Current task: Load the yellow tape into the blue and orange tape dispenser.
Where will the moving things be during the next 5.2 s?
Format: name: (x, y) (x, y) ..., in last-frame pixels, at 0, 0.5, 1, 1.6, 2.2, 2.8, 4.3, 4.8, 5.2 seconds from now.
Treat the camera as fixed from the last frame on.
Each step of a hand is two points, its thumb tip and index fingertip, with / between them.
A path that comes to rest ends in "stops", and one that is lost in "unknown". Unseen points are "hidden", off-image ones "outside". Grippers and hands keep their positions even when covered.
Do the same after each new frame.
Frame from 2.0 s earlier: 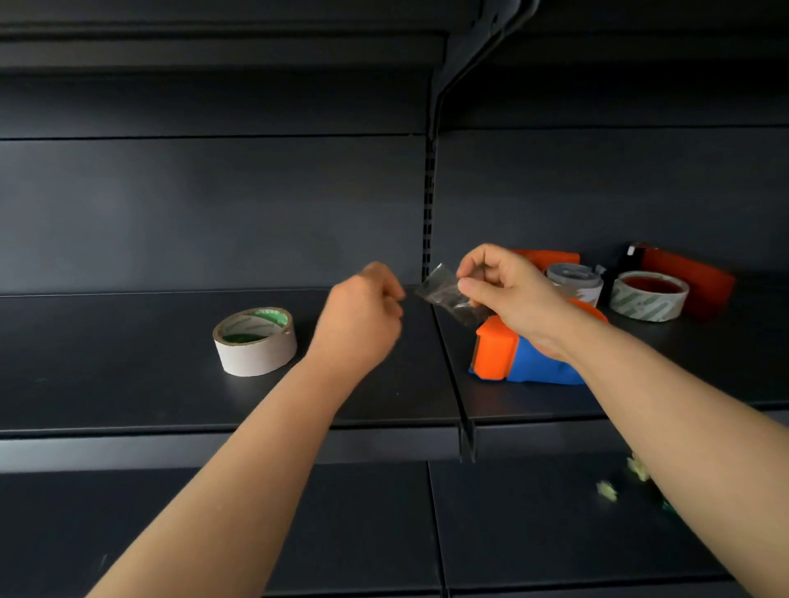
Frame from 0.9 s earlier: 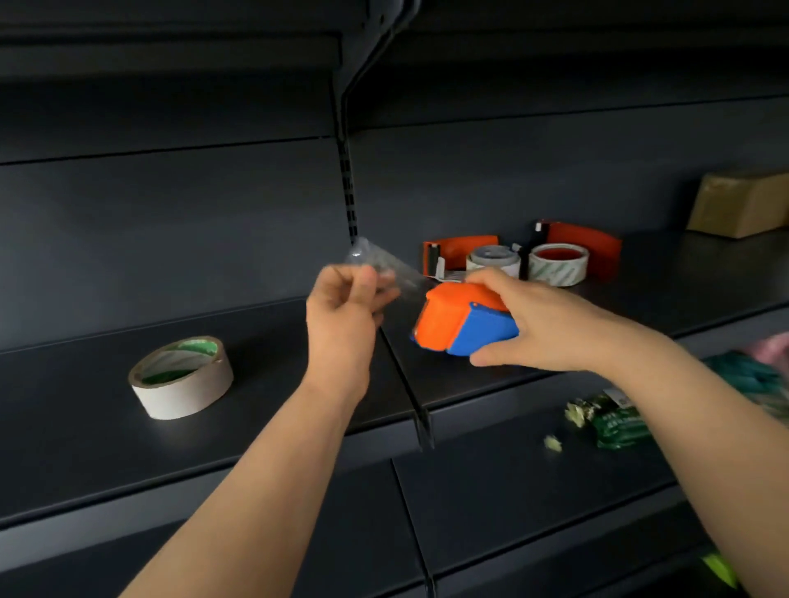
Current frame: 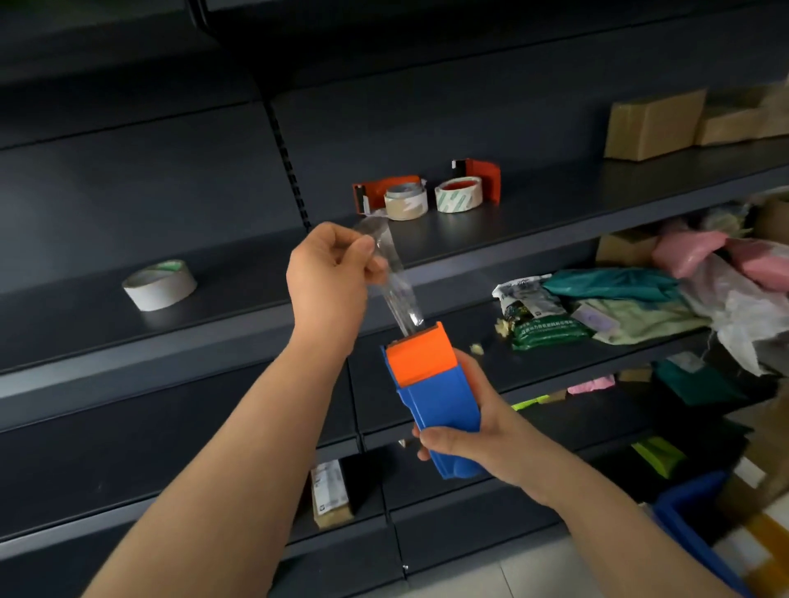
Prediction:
blue and orange tape dispenser: (435, 397) (426, 384) (506, 309) (501, 311) (490, 317) (486, 326) (486, 306) (457, 313) (433, 366)
left hand: (360, 243)/(367, 248) (348, 224)/(354, 230) (278, 231)/(271, 198) (391, 278)/(404, 348) (428, 328)/(414, 353) (418, 363)/(399, 378) (409, 343)/(392, 259) (449, 326)/(436, 243) (356, 226)/(370, 235)
right hand: (422, 436)/(423, 350) (413, 422)/(419, 338) (492, 344)/(484, 302) (501, 312)/(467, 304) (493, 316)/(457, 297) (489, 327)/(450, 301) (462, 344)/(490, 265) (436, 355)/(466, 266) (424, 411)/(420, 305)

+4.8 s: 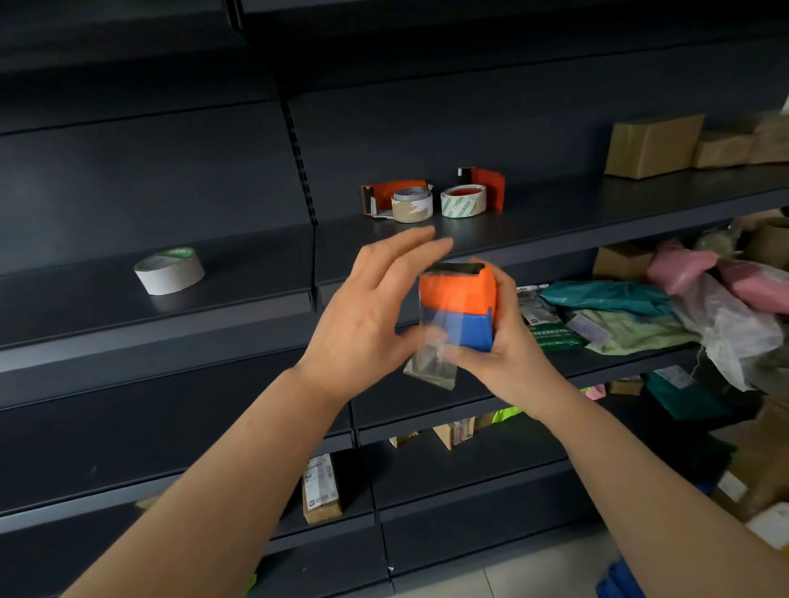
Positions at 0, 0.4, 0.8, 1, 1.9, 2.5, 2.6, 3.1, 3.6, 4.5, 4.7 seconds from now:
blue and orange tape dispenser: (459, 308) (433, 357) (425, 377) (437, 370) (456, 217) (514, 179) (529, 174) (582, 155) (587, 152) (569, 164) (565, 164)
left hand: (451, 319)/(443, 239) (369, 220)/(382, 229) (331, 233)/(344, 228) (369, 228)/(387, 239) (417, 183)/(426, 208) (492, 162)/(493, 187) (505, 152)/(510, 172) (538, 135)/(542, 150) (565, 151)/(571, 153) (549, 155)/(560, 155) (538, 163)/(551, 159)
right hand: (436, 347)/(469, 265) (423, 400)/(424, 300) (418, 420)/(408, 337) (420, 398)/(422, 338) (448, 238)/(438, 201) (510, 208)/(489, 164) (523, 203)/(504, 157) (565, 174)/(547, 141) (573, 178)/(548, 136) (546, 190)/(534, 153) (544, 193)/(533, 150)

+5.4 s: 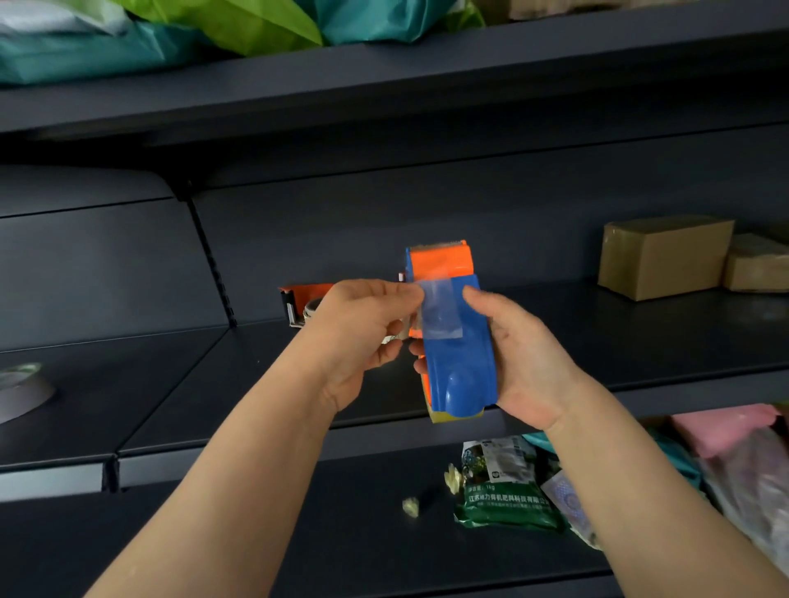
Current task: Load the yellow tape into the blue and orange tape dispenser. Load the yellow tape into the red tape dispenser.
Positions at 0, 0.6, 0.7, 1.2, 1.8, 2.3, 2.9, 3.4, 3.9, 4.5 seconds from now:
blue and orange tape dispenser: (451, 330) (447, 327) (447, 330) (472, 322) (514, 334) (542, 306) (552, 309) stops
red tape dispenser: (417, 292) (417, 292) (417, 292) (417, 292) (417, 292) (417, 292) (421, 305) (406, 337) (262, 407) (170, 462)
empty tape core with green print: hidden hidden hidden (415, 307) (415, 307) (415, 307) (414, 306) (397, 344) outside outside
left hand: (419, 292)/(422, 304) (432, 305)/(431, 324) (431, 309)/(430, 324) (439, 316)/(417, 313) (465, 304)/(457, 293) (432, 332)/(433, 324) (404, 319)/(398, 304) (372, 361)/(385, 344) (226, 474)/(230, 448) (69, 478)/(91, 443)
right hand: (447, 305)/(415, 301) (461, 275)/(409, 303) (454, 282)/(410, 298) (458, 345)/(441, 297) (532, 352)/(513, 299) (527, 330)/(524, 267) (461, 338)/(459, 285) (438, 304)/(443, 297) (260, 423)/(250, 434) (174, 467)/(176, 465)

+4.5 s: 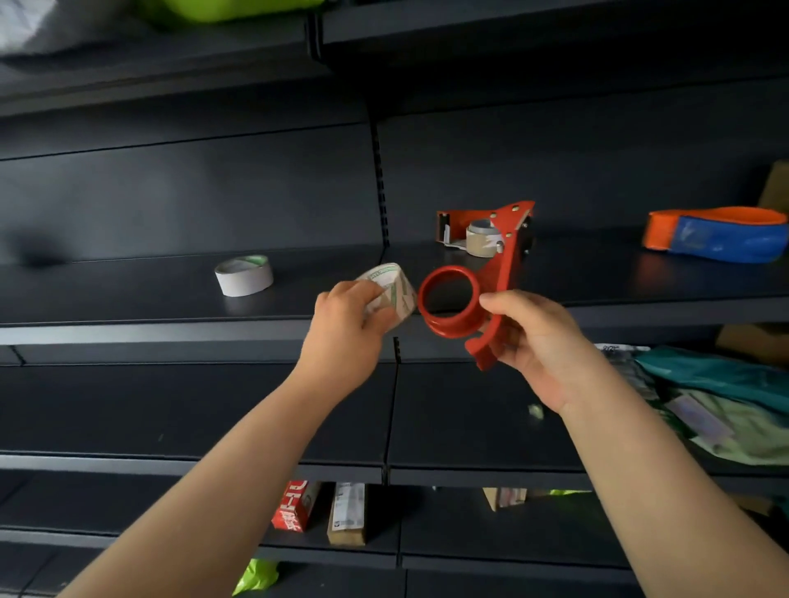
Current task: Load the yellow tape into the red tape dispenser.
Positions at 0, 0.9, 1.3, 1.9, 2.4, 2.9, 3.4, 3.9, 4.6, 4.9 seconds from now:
red tape dispenser: (488, 289) (243, 226) outside outside outside outside outside outside outside outside
empty tape core with green print: (387, 293) hidden hidden hidden hidden hidden hidden hidden (262, 278) (262, 278)
left hand: (385, 306)/(385, 289) (186, 292)/(199, 284) outside outside outside outside outside outside outside outside
right hand: (480, 296)/(481, 296) (268, 260)/(255, 258) (15, 332)/(0, 329) outside outside outside outside outside outside outside

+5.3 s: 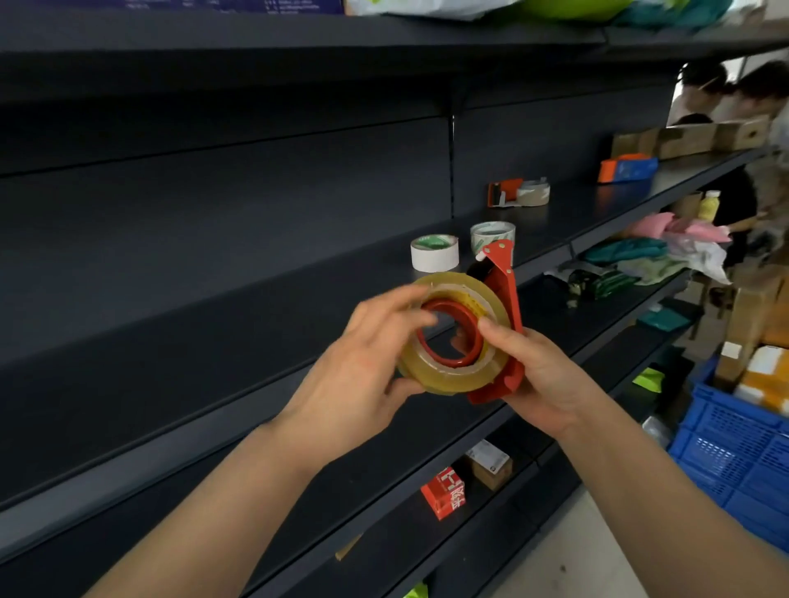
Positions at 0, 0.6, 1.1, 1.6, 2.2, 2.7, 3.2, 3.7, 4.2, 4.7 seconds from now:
red tape dispenser: (499, 314) (469, 306) (479, 315) (519, 301) (515, 300) (491, 279) (493, 257) (442, 286) (461, 287) (461, 319)
yellow tape roll: (452, 334) (435, 340) (445, 356) (478, 325) (484, 348) (484, 327) (497, 307) (461, 316) (469, 327) (470, 327)
left hand: (426, 383)/(433, 313) (400, 334)/(403, 326) (425, 297)/(397, 301) (469, 299)/(446, 294) (519, 286)/(481, 302) (492, 292)/(487, 298) (512, 313)/(498, 269) (479, 320)/(462, 287) (469, 276)/(455, 286) (424, 255)/(428, 267)
right hand: (474, 323)/(453, 327) (456, 341)/(444, 312) (463, 331)/(447, 326) (499, 319)/(486, 303) (506, 331)/(489, 309) (512, 299)/(515, 276) (500, 332)/(496, 262) (474, 336)/(454, 275) (491, 343)/(461, 281) (487, 322)/(461, 278)

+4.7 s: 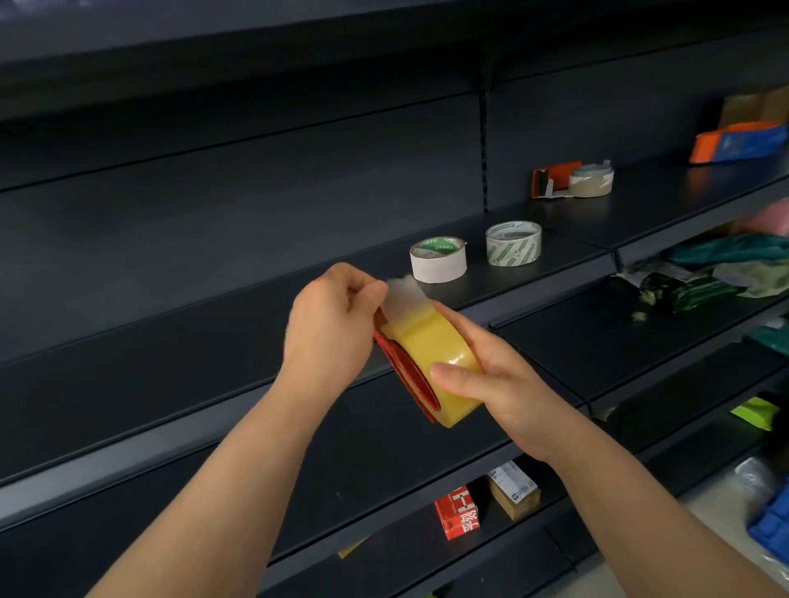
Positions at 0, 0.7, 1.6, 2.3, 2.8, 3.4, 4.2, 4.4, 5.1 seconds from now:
red tape dispenser: (404, 361) (405, 312) (404, 341) (538, 366) (538, 362) (544, 326) (540, 352) (536, 350) (542, 339)
yellow tape roll: (434, 364) (455, 332) (443, 327) (537, 315) (541, 321) (564, 282) hidden hidden hidden
left hand: (371, 278)/(375, 293) (416, 346)/(394, 303) (411, 378)/(420, 345) (497, 267)/(490, 275) (514, 243)/(522, 251) (501, 278)/(500, 288) (483, 195)/(496, 203) (475, 187)/(488, 196) (561, 316)/(560, 321)
right hand: (431, 371)/(419, 307) (470, 353)/(438, 294) (491, 280)/(484, 297) (542, 407)/(523, 339) (549, 399)/(528, 338) (545, 360)/(543, 296) (536, 349)/(518, 329) (533, 344)/(513, 330) (553, 298)/(511, 309)

